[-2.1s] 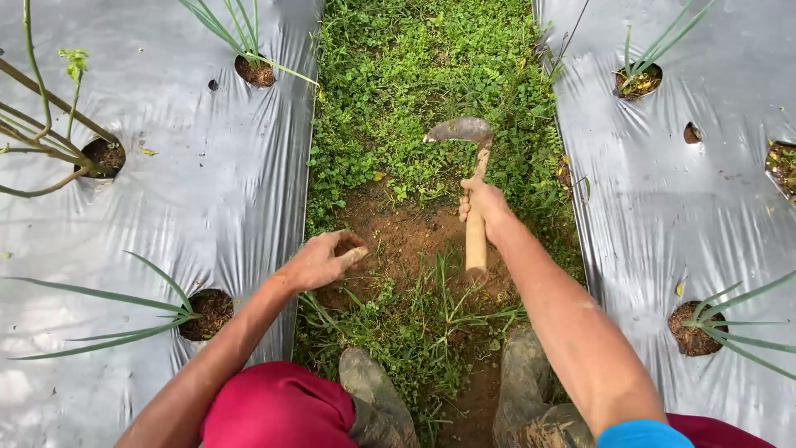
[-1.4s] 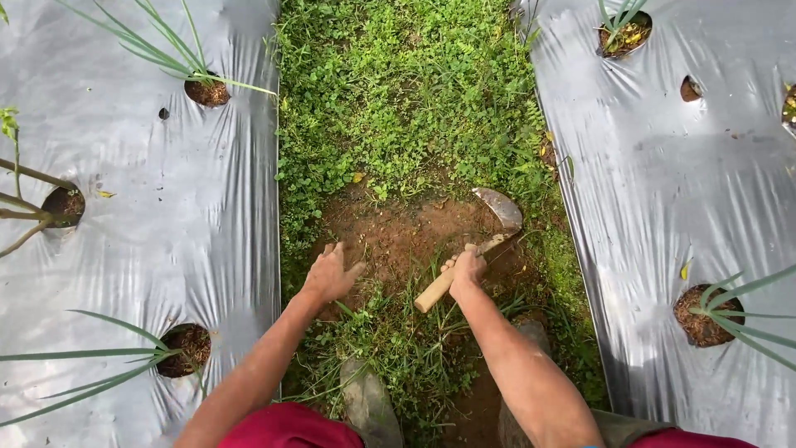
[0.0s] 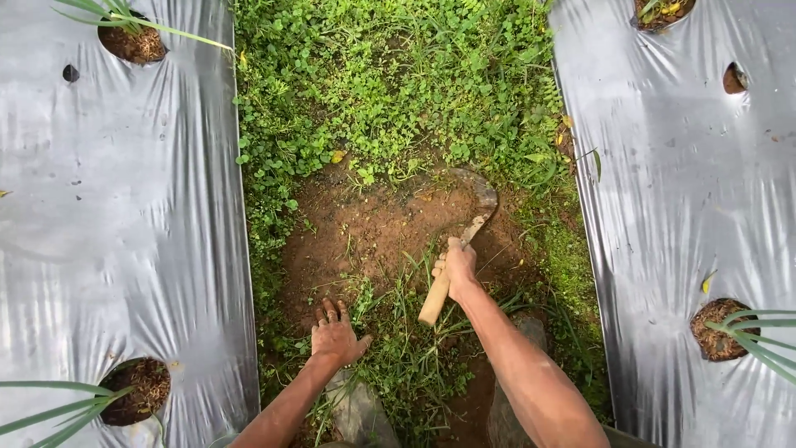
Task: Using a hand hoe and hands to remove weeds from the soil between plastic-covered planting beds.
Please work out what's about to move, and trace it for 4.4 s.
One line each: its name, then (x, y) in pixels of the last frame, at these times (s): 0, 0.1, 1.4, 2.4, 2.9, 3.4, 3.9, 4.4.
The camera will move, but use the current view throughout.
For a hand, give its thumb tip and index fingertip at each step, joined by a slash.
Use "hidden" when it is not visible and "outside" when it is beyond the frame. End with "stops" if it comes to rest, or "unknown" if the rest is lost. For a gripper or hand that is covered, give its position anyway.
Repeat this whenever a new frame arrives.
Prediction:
hand hoe with curved blade and wooden handle: (466, 236) (461, 237) (449, 183) (399, 243) (392, 246) (405, 270) (391, 273) (399, 292)
clump of small leafy green weeds: (379, 164) (379, 164) (379, 164) (357, 222) (357, 230) (356, 239) (346, 247) (359, 265)
left hand: (372, 337)/(339, 300) (372, 336)/(339, 300) (375, 333)/(339, 297) (375, 333)/(338, 299) (376, 335)/(340, 299) (378, 339)/(341, 304) (375, 332)/(341, 303) (311, 307)/(304, 275)
right hand: (450, 242)/(446, 246) (447, 243)/(446, 249) (434, 189)/(432, 192) (393, 259)/(399, 267) (386, 262)/(390, 270) (399, 285)/(402, 294) (383, 287)/(389, 297) (390, 307)/(392, 316)

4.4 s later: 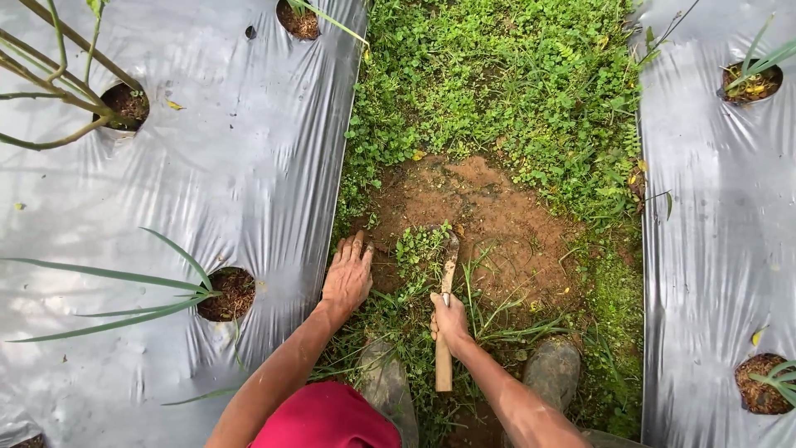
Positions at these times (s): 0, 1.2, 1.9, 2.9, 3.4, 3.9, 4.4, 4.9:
hand hoe with curved blade and wooden handle: (446, 285) (459, 212) (435, 159) (439, 208) (473, 201) stops
clump of small leafy green weeds: (422, 248) (416, 232) (416, 232) (416, 232) hidden hidden hidden hidden
left hand: (367, 277)/(369, 246) (404, 270)/(395, 270) (392, 284)/(386, 277) (392, 282)/(385, 275) (364, 160)/(375, 138) (405, 197)/(393, 211) (362, 113)/(381, 95) (380, 163)/(383, 157)
right hand: (436, 297)/(435, 306) (447, 227)/(447, 234) (422, 172)/(420, 175) (432, 222)/(433, 224) (463, 213)/(463, 221) stops

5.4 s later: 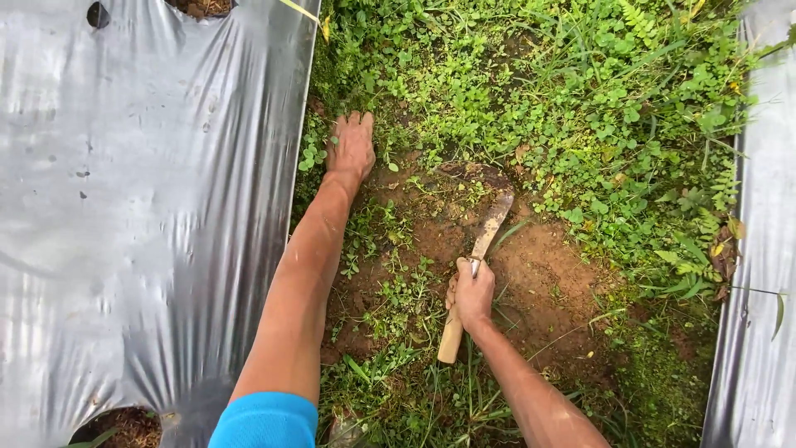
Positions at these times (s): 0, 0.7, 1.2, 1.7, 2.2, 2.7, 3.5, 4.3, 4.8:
hand hoe with curved blade and wooden handle: (480, 248) (480, 248) (478, 247) (521, 211) (533, 169) (478, 206) (540, 206) (499, 166) (456, 184)
left hand: (368, 146)/(366, 132) (312, 183)/(327, 153) (357, 211)/(357, 191) (388, 358)/(361, 323) (395, 366)/(368, 330) stops
right hand: (461, 261)/(459, 277) (462, 264)/(461, 278) (461, 262)/(458, 275) (492, 222)/(490, 224) (507, 179)/(506, 184) (462, 224)/(462, 231) (515, 215)/(512, 212) (474, 179)/(470, 179) (439, 204)/(439, 206)

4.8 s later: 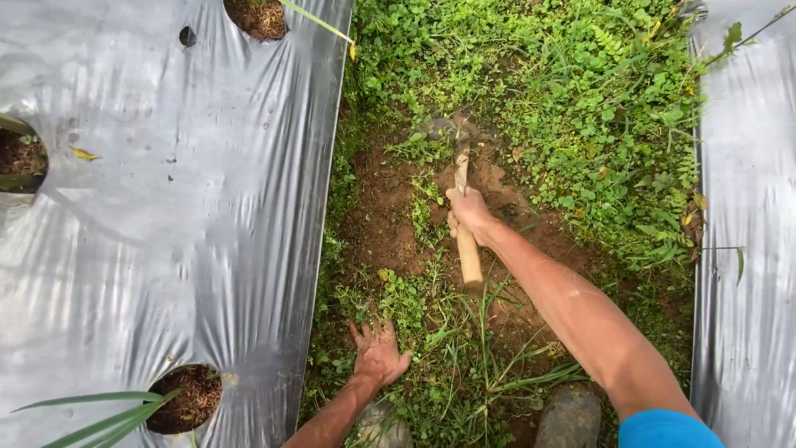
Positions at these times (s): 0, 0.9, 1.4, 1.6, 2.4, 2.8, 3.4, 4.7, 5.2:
hand hoe with curved blade and wooden handle: (461, 180) (461, 316) (511, 245) (478, 259) (463, 345) (538, 335) outside outside outside
left hand: (412, 350)/(388, 318) (405, 349)/(381, 311) (390, 365)/(375, 322) (387, 362)/(372, 321) (384, 382)/(377, 343) (422, 286)/(417, 250) (522, 415)/(493, 389) (440, 333)/(435, 284) (535, 355)/(516, 301)
right hand: (447, 198)/(447, 201) (453, 334)/(449, 341) (491, 249)/(486, 254) (466, 272)/(465, 278) (450, 366)/(448, 371) (546, 382)/(550, 341) outside outside outside

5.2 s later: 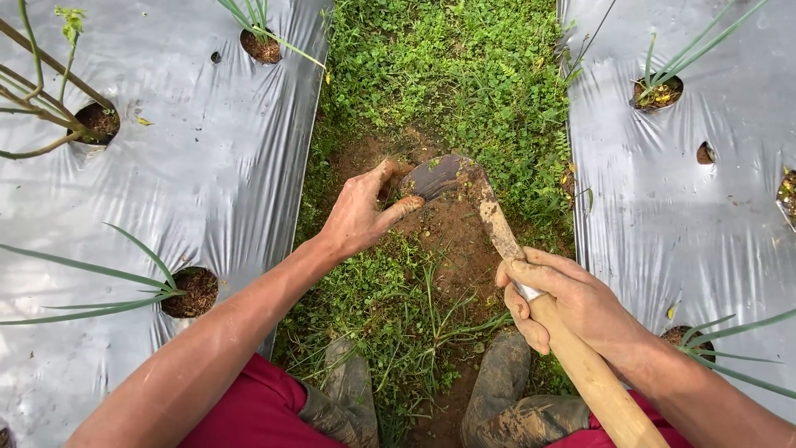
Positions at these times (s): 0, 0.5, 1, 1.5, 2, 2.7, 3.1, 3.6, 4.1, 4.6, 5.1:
hand hoe with curved blade and wooden handle: (510, 251) (502, 254) (485, 255) (479, 242) (479, 247) (482, 246) (489, 241) (486, 249) (421, 289) stops
left hand: (414, 195)/(406, 171) (404, 182)/(392, 189) (404, 189)/(401, 183) (414, 185)/(413, 165) (418, 202)/(415, 191) (427, 219)/(419, 215) (418, 217)/(411, 214) (354, 259)/(343, 235) (343, 243)/(337, 221) (509, 255)/(491, 223) (559, 194)/(559, 203)
right hand: (512, 266)/(486, 279) (506, 269)/(484, 280) (500, 287)/(499, 258) (493, 274)/(496, 240) (498, 278)/(496, 247) (500, 278)/(500, 246) (503, 272)/(504, 244) (489, 268)/(490, 262) (438, 283)/(438, 276) (601, 199)/(606, 180) (595, 194)/(600, 179)

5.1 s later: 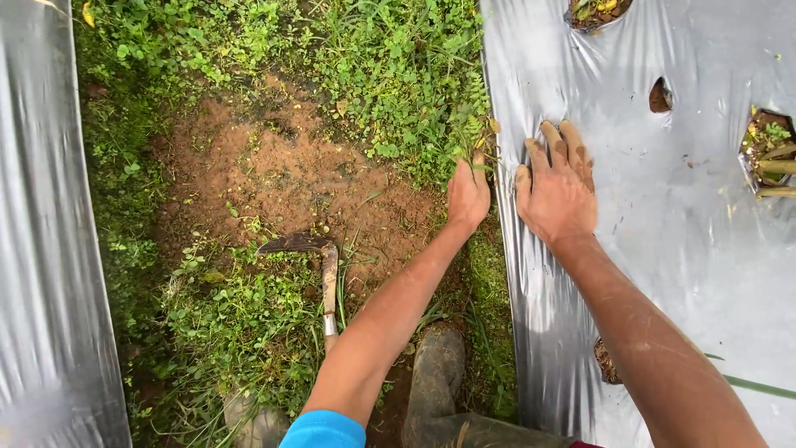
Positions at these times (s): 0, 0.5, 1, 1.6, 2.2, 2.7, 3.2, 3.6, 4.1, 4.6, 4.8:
left hand: (479, 163)/(480, 169) (420, 259)/(407, 257) (471, 213)/(454, 185) (444, 256)/(458, 216) (468, 235)/(467, 228) (474, 210)/(473, 202) (476, 131)/(475, 88) (435, 220)/(439, 207) (443, 182)/(456, 152) (439, 177)/(431, 188) (435, 281)/(422, 285)

